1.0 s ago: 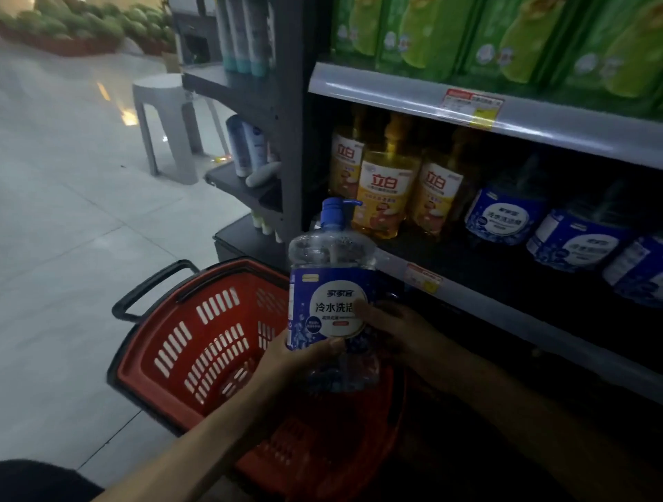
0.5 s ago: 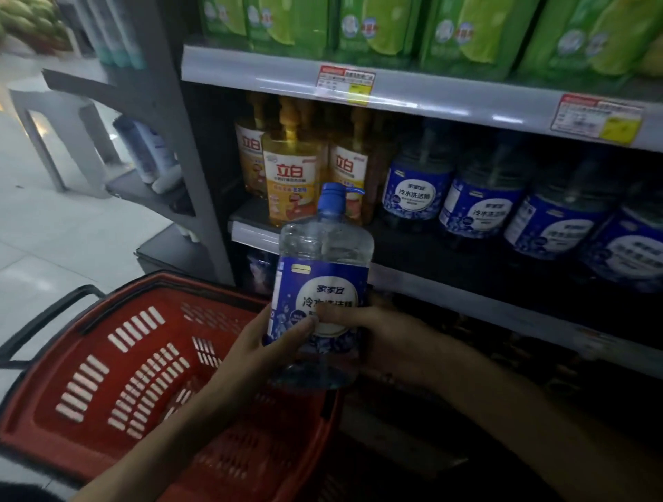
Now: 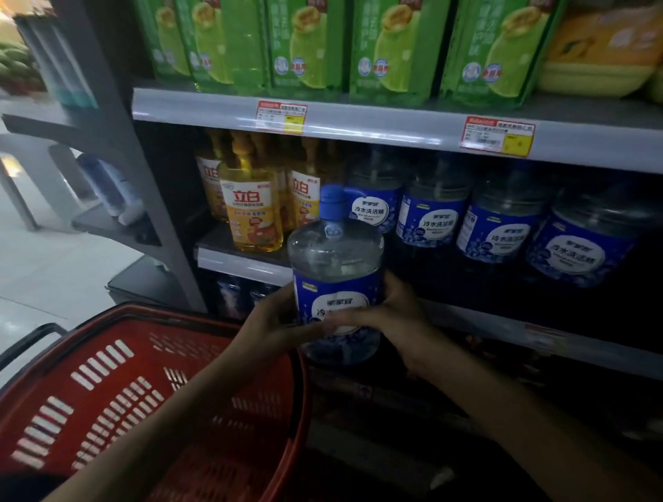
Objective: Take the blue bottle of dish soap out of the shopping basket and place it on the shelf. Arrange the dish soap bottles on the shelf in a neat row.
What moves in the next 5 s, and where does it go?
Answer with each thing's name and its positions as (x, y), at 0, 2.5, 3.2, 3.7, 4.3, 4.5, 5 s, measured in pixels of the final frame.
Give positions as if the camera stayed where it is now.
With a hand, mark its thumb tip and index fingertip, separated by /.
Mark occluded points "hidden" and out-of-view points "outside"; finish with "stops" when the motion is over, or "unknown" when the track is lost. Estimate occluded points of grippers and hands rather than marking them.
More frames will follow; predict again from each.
clear dish soap bottle with blue label: (337, 290) (372, 227) stops
red shopping basket: (155, 409) (169, 425) (88, 400) (52, 373) (33, 379) stops
left hand: (328, 324)/(327, 293) (197, 420)/(192, 447) (145, 462)/(154, 430) (78, 445)/(78, 430) (157, 332)/(159, 317) (212, 279)/(215, 269) (248, 225)/(235, 215)
right hand: (330, 324)/(347, 275) (336, 426)/(306, 411) (183, 434)/(159, 400) (148, 394)/(135, 358) (213, 299)/(216, 254) (232, 273)/(237, 233) (260, 236)/(269, 218)

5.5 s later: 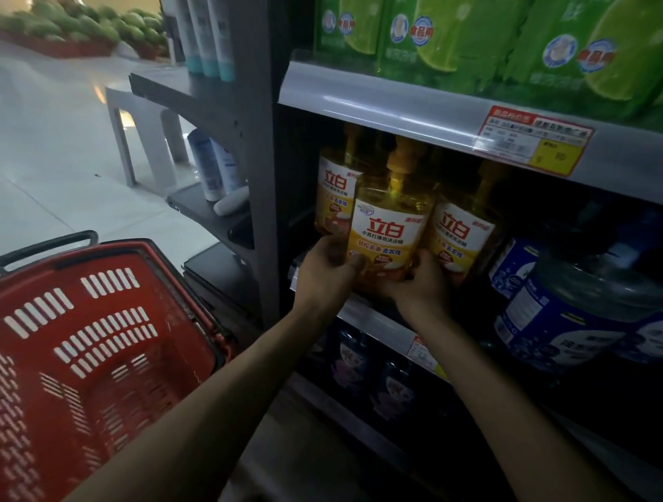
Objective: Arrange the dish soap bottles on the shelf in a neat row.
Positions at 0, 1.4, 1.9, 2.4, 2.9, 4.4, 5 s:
yellow pump bottle of dish soap: (385, 230) (327, 208) (323, 207) stops
left hand: (363, 251)/(351, 236) (320, 247)/(320, 224) (319, 243)/(318, 216) (321, 247)/(314, 219) (332, 252)/(325, 226) (385, 255)/(381, 230) (391, 247)/(386, 222)
right hand: (361, 274)/(397, 250) (324, 252)/(352, 232) (328, 265)/(346, 235) (324, 268)/(341, 233) (334, 264)/(343, 232) (380, 272)/(408, 228) (387, 280)/(409, 237)

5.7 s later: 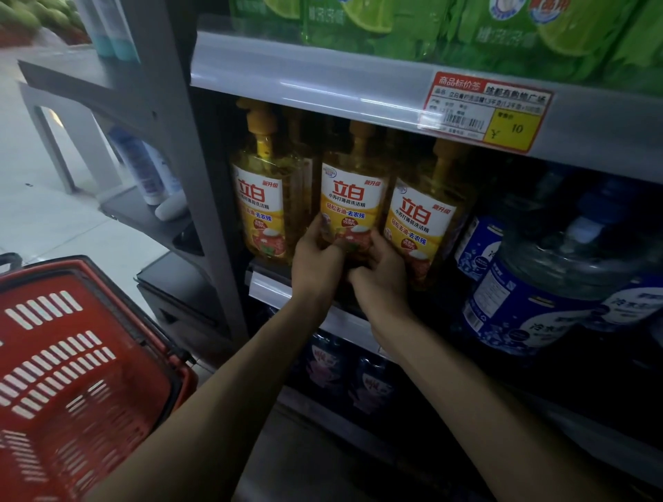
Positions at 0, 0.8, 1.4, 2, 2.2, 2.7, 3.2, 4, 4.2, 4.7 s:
left hand: (348, 240)/(345, 213) (337, 221)/(337, 212) (335, 229)/(332, 218) (279, 236)/(273, 214) (282, 237)/(274, 211) (296, 242)/(280, 213) (360, 255)/(345, 224) (418, 249)/(408, 219) (408, 248)/(406, 224) (426, 242)/(415, 218)
right hand: (346, 276)/(360, 224) (349, 229)/(371, 211) (362, 236)/(376, 217) (301, 283)/(302, 224) (290, 277)/(294, 226) (292, 268)/(308, 225) (390, 278)/(409, 234) (411, 279)/(439, 236) (417, 290)/(430, 239) (413, 276)/(436, 236)

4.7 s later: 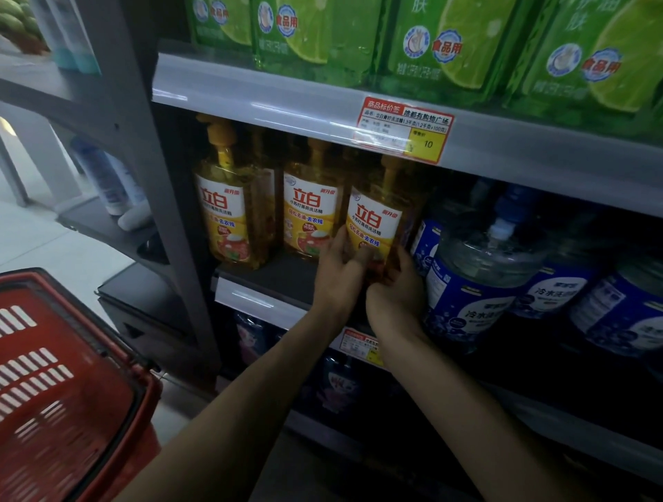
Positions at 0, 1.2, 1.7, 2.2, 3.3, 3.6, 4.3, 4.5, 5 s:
clear dish soap bottle with blue label: (477, 290) (477, 290) (477, 290) (477, 290) (465, 287) (461, 287) (459, 285) (455, 281) (451, 282)
left hand: (377, 243)/(369, 223) (371, 245)/(363, 224) (350, 248)/(342, 238) (351, 249)/(341, 240) (473, 318)/(431, 283) (467, 317)/(430, 290) (442, 318)/(425, 279) (425, 314)/(414, 283) (441, 318)/(421, 275)
right hand: (368, 275)/(388, 238) (374, 285)/(387, 233) (375, 275)/(393, 231) (372, 268)/(391, 227) (484, 340)/(504, 299) (477, 339)/(497, 303) (452, 335)/(478, 310) (449, 336)/(483, 316) (447, 341)/(472, 313)

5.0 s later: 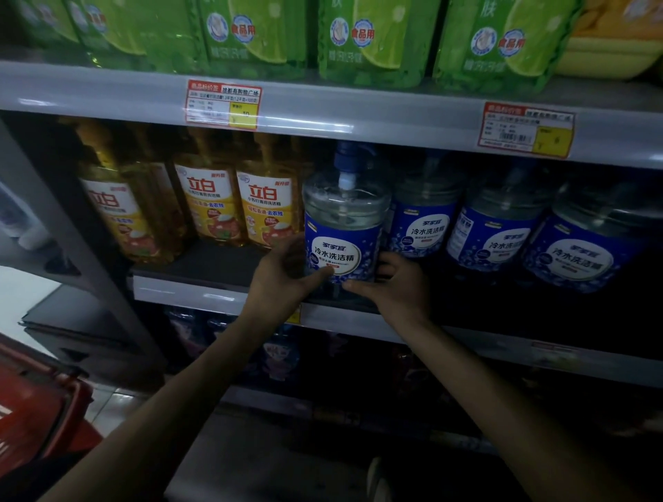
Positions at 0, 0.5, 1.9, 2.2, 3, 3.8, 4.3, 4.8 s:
clear dish soap bottle with blue label: (423, 223) (423, 223) (422, 222) (421, 222) (427, 231) (443, 246) (454, 246) (510, 265)
left hand: (331, 269)/(313, 236) (334, 269)/(311, 234) (427, 261)/(386, 227) (426, 253)/(383, 223) (444, 295)/(406, 245) (483, 285)/(413, 244) (487, 286)/(428, 240) (508, 319)/(478, 249)
right hand: (343, 288)/(363, 261) (343, 285)/(364, 257) (444, 273)/(452, 224) (440, 268)/(450, 220) (451, 257)/(441, 230) (492, 239)/(463, 249) (488, 272)/(471, 265) (545, 288)/(553, 253)

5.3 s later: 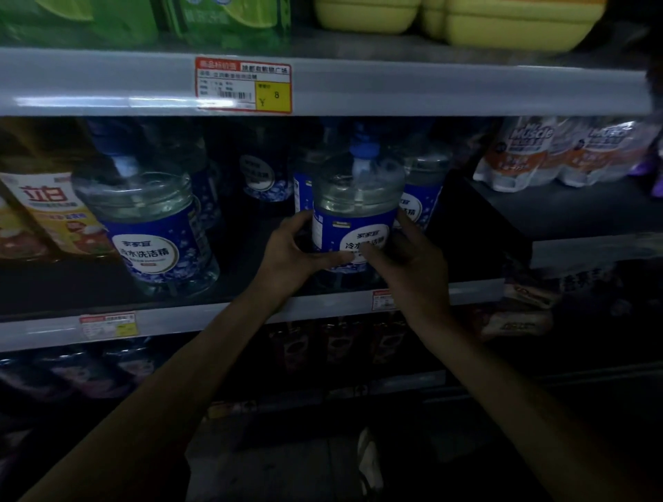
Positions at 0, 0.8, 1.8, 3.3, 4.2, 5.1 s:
left hand: (355, 256)/(328, 212) (243, 254)/(237, 224) (214, 278)/(214, 241) (215, 285)/(217, 247) (198, 286)/(193, 244) (343, 254)/(312, 211)
right hand: (363, 246)/(391, 205) (265, 232)/(266, 214) (252, 229)/(284, 195) (231, 256)/(255, 201) (227, 260)/(231, 202) (357, 266)/(378, 214)

